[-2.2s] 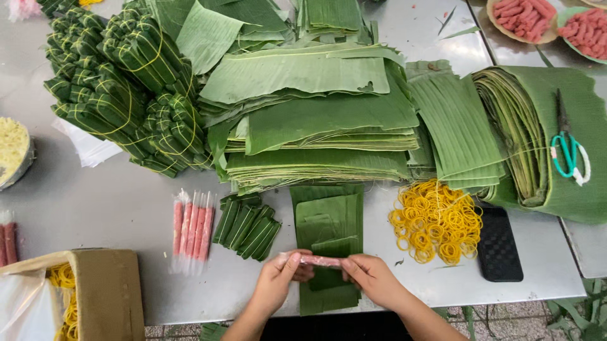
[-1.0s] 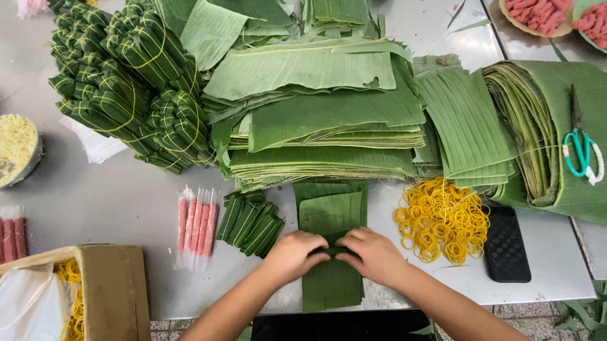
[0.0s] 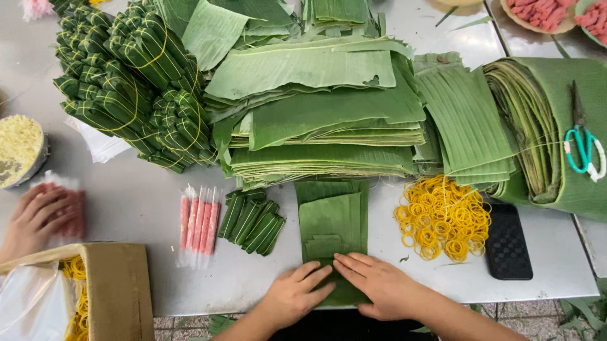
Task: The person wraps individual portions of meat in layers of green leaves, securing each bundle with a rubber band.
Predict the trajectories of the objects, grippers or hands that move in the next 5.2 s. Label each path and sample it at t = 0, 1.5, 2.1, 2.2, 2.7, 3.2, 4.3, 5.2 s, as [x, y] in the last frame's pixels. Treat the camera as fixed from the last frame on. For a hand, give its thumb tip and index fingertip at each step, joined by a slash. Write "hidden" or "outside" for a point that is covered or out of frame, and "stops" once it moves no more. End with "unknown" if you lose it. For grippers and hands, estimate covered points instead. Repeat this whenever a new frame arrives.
banana leaf wrapper: [333, 256] [334, 224] [326, 224] [325, 229] [324, 240] [346, 262] [356, 277] [350, 276]
left hand: [317, 297]/[331, 283] [331, 244]/[326, 236] [327, 233]/[321, 213] [330, 239]/[322, 218] [337, 252]/[332, 238] [340, 297]/[337, 221] [352, 311]/[351, 247] [359, 309]/[344, 243]
right hand: [358, 307]/[339, 264] [341, 245]/[340, 228] [337, 235]/[333, 210] [341, 239]/[335, 212] [341, 279]/[330, 244] [351, 291]/[343, 240] [359, 255]/[351, 243] [434, 210]/[437, 205]

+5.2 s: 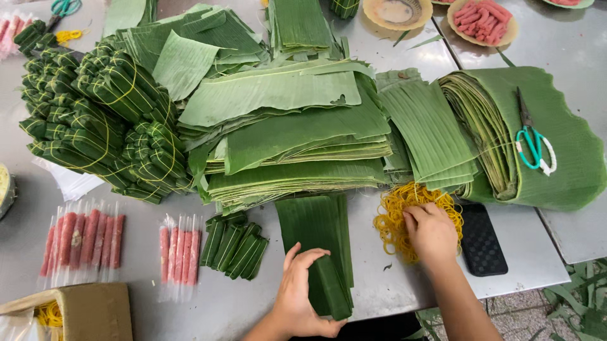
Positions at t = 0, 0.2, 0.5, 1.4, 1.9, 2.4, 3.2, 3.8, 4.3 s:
banana leaf wrapper: [330, 286] [329, 286] [327, 278] [329, 269] [320, 259] [311, 249] [312, 265] [319, 282] [231, 257]
yellow rubber band: hidden hidden hidden [415, 220] [335, 250] [309, 254] [308, 267] [315, 284] [229, 257]
left hand: [342, 318]/[322, 254] [339, 320]/[324, 252] [337, 311]/[321, 244] [334, 299]/[326, 238] [318, 292]/[326, 232] [314, 279]/[301, 223] [330, 292]/[296, 234] [326, 318]/[308, 246] [242, 296]/[225, 238]
right hand: [405, 214]/[407, 209] [409, 216]/[410, 208] [404, 220]/[404, 212] [413, 221]/[414, 215] [349, 250]/[348, 251] [324, 288]/[327, 285] [325, 285]/[305, 265] [325, 286]/[310, 262] [326, 245]/[337, 221]

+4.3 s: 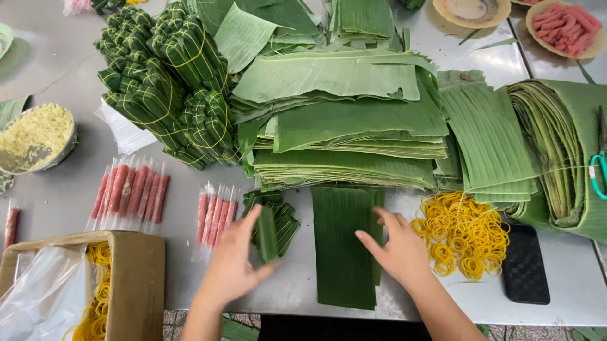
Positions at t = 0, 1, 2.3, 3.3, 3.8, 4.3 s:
stack of large banana leaves: [332, 88] [332, 88] [330, 97] [338, 103] stops
left hand: [275, 273]/[267, 215] [330, 258]/[308, 217] [337, 273]/[336, 249] [335, 271]/[336, 252] [326, 192]/[334, 165] [332, 163]/[328, 152]
right hand: [361, 239]/[375, 217] [399, 115]/[399, 104] [386, 119]/[377, 106] [369, 149]/[363, 116] [369, 150]/[354, 120] [364, 141]/[354, 116]

